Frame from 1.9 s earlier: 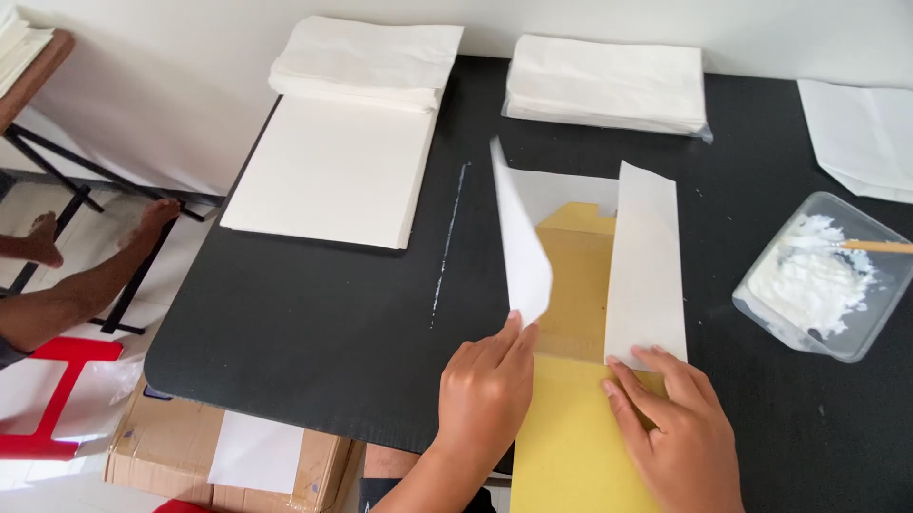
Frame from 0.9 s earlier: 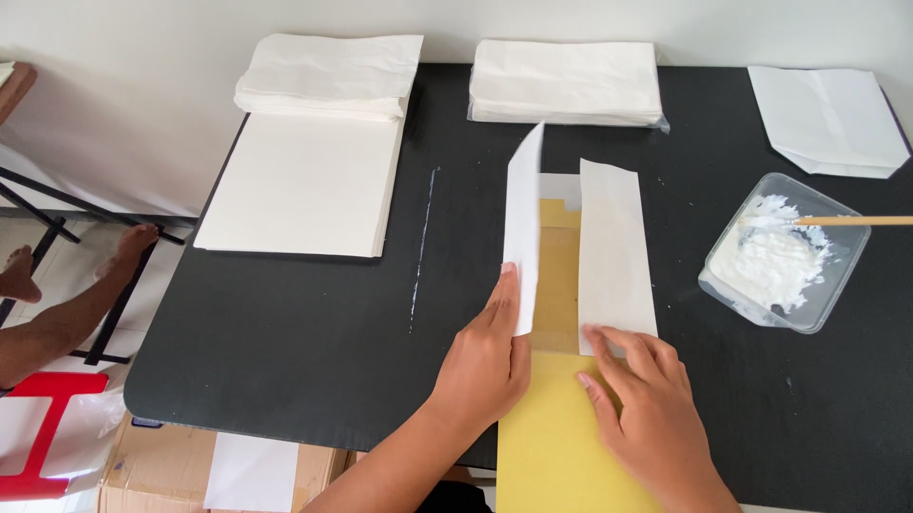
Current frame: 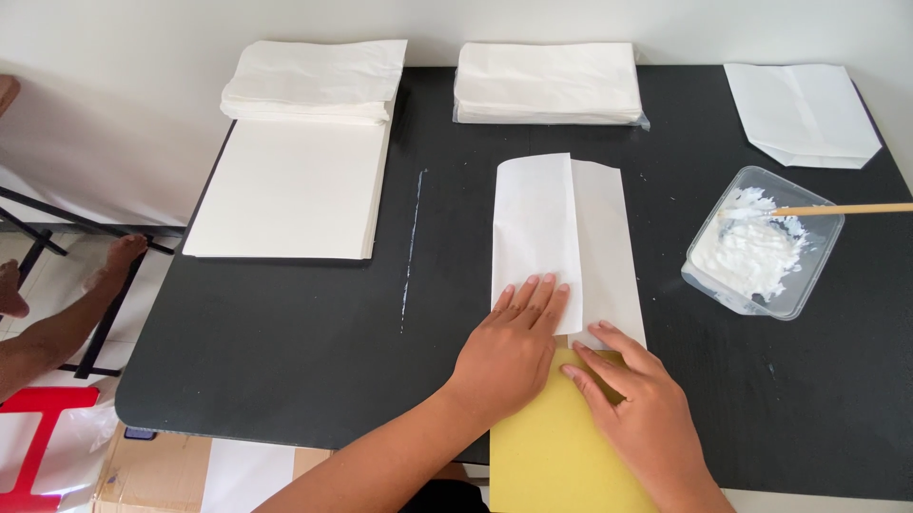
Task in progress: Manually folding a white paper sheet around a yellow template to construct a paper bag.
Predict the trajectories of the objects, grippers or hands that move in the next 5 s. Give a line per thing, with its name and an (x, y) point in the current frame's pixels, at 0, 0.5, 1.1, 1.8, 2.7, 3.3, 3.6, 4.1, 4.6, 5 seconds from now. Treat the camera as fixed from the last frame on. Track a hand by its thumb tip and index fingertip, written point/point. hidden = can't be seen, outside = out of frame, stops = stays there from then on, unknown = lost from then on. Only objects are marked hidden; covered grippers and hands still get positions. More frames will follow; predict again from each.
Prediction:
left hand: (548, 333)/(564, 291) (564, 341)/(569, 314) (570, 343)/(576, 321) (567, 355)/(583, 323) (572, 315)/(583, 273) (580, 244)/(590, 202) (580, 232)/(589, 188) (575, 230)/(573, 181) (587, 202)/(568, 154) (586, 322)/(595, 264)
right hand: (573, 379)/(577, 346) (574, 376)/(581, 347) (573, 380)/(580, 346) (570, 385)/(593, 336) (567, 383)/(581, 342) stops

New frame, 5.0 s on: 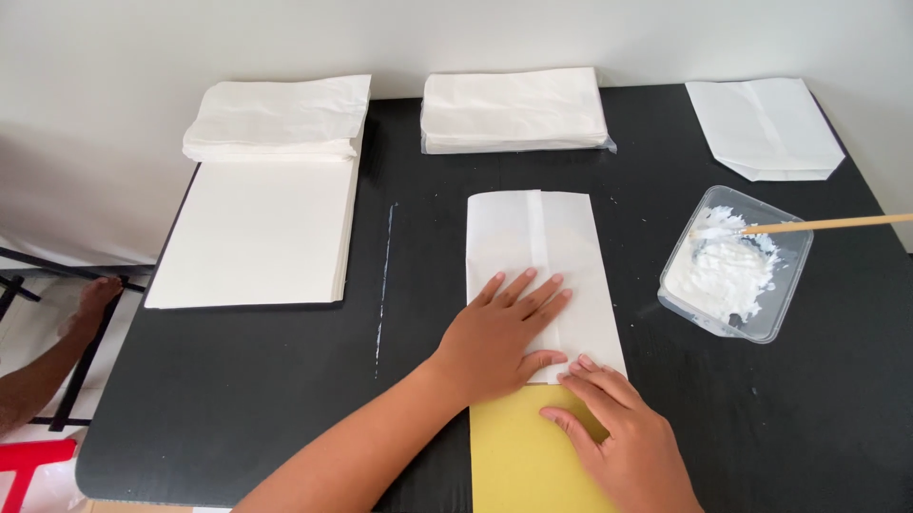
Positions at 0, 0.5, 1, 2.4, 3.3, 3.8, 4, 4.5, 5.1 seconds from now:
white paper sheet: (542, 279) (522, 268) (516, 256) stops
yellow template: (542, 425) (539, 411) (534, 394) (546, 391) (538, 390) stops
left hand: (562, 355)/(567, 293) (542, 335)/(552, 278) (543, 365)/(546, 303) (547, 390)/(534, 324) (550, 365)/(556, 308) (555, 363)/(544, 298) (553, 366)/(543, 300) (553, 365)/(541, 294) (554, 364)/(541, 292)
right hand: (548, 418)/(559, 376) (572, 388)/(575, 361) (545, 258)/(538, 245) (545, 279)/(540, 243) (547, 279)/(541, 243) (528, 249)/(528, 212) (515, 219)/(518, 188) (526, 246)/(516, 217) (553, 247)/(532, 206)

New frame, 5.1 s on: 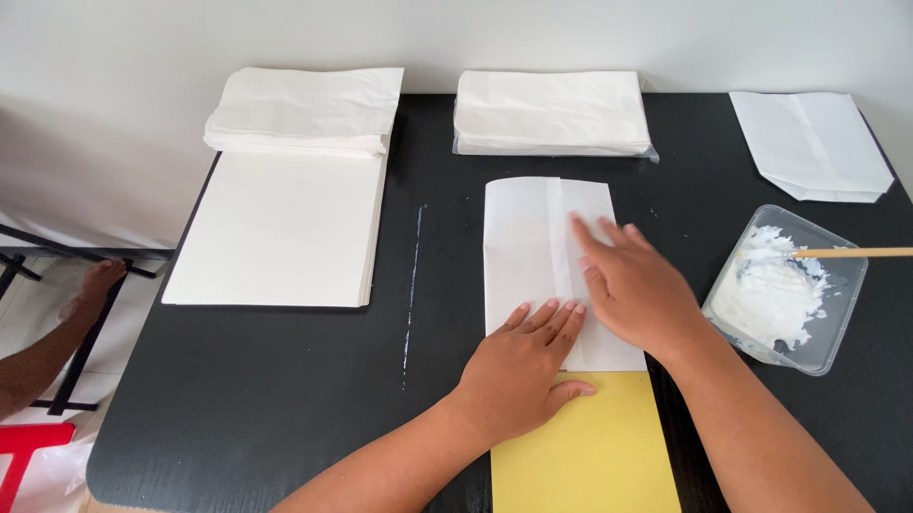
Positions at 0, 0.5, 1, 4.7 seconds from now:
yellow template: (573, 418) (576, 425) (581, 421) (551, 397)
left hand: (594, 387)/(581, 310) (592, 390)/(579, 313) (593, 387)/(580, 312) outside
right hand: (595, 263)/(572, 217) (548, 223)/(551, 200) (553, 247)/(550, 224) (588, 259)/(578, 246)

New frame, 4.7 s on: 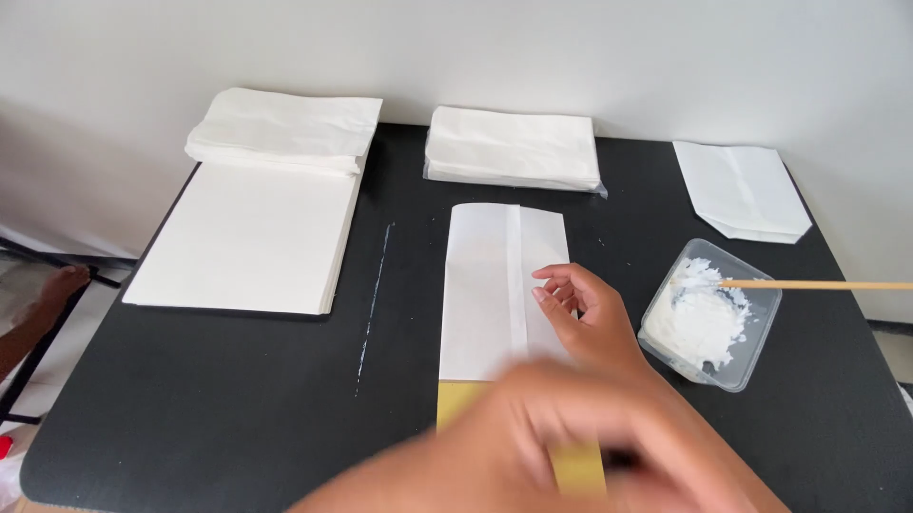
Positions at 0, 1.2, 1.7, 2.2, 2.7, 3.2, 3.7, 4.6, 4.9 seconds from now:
yellow template: (464, 402) (506, 426) (507, 427) (504, 427) (508, 428) stops
left hand: (708, 510)/outside (518, 340)/(520, 285) (524, 379)/(515, 281) (523, 381)/(515, 281) (506, 286)/(514, 254) (492, 247)/(489, 222) (477, 271)/(478, 236) (474, 273)/(455, 235) (478, 267)/(459, 227)
right hand: (539, 293)/(532, 281) (523, 363)/(526, 300) (538, 312)/(540, 273) (534, 297)/(533, 268) (515, 302)/(519, 266) (518, 303)/(524, 261) (529, 285)/(539, 243) (524, 287)/(546, 251) (523, 286)/(543, 251)

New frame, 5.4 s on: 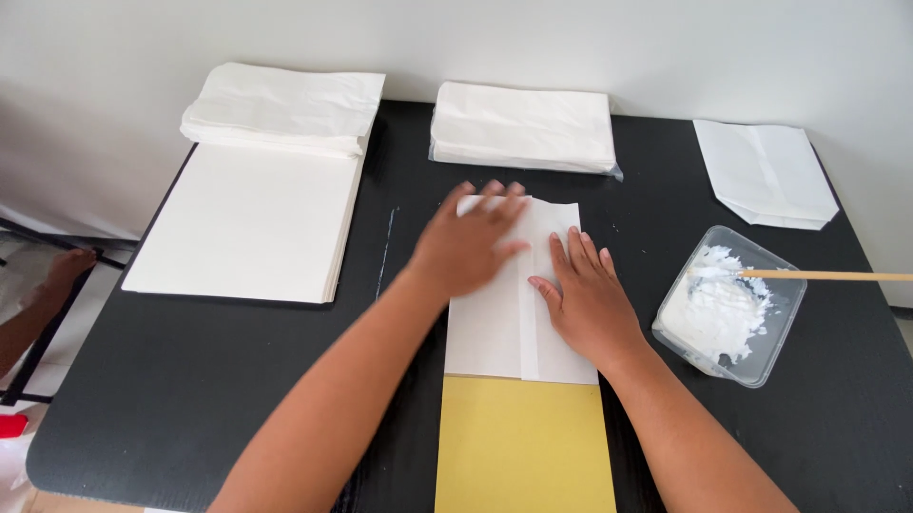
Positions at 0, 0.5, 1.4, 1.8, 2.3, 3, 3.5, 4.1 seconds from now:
white paper sheet: (519, 286) (496, 299) stops
yellow template: (522, 423) (495, 435) (495, 432) (497, 431) (502, 444) (501, 444) (497, 441) (495, 430)
left hand: (522, 243)/(523, 203) (528, 305)/(525, 246) (504, 260)/(506, 227) (507, 277)/(514, 225) (511, 423)/(513, 358) (509, 424)/(516, 375) (496, 394)/(500, 335) (471, 272)/(466, 234)
right hand: (533, 277)/(552, 241) (544, 272)/(553, 244) (498, 346)/(497, 297) (506, 336)/(498, 297) (517, 332)/(497, 296) (509, 258)/(509, 228) (541, 251)/(542, 229) (528, 281)/(534, 240)

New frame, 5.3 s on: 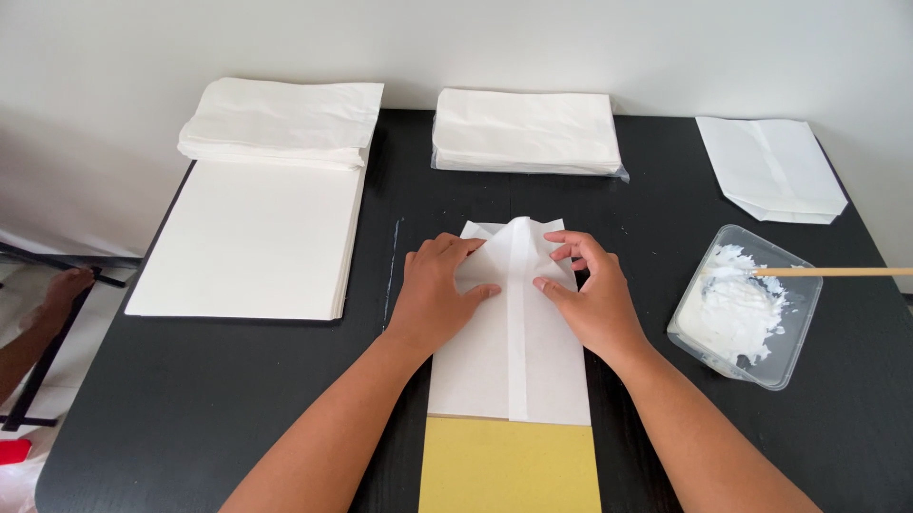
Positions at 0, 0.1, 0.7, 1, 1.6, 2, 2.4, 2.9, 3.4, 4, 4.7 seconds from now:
yellow template: (509, 453) (506, 460) (506, 450) (516, 440) (538, 451) (525, 446) (524, 449) (522, 452) (522, 457) (514, 444) (516, 456)
left hand: (493, 289)/(482, 244) (489, 282)/(486, 249) (479, 274)/(483, 249) (478, 271)/(486, 254) (479, 286)/(496, 275) (475, 288)/(505, 273) (483, 304)/(508, 281) (480, 284)/(495, 263) (480, 292)/(491, 285) (485, 297)/(500, 277) (537, 297)/(524, 289)
right hand: (540, 286)/(548, 243) (540, 286)/(547, 242) (542, 276)/(540, 250) (549, 268)/(543, 250) (557, 284)/(552, 264) (561, 288)/(560, 284) (572, 296)/(561, 286) (570, 293)/(562, 270) (571, 295)/(568, 297) (567, 290)/(562, 284) (553, 297)/(559, 272)

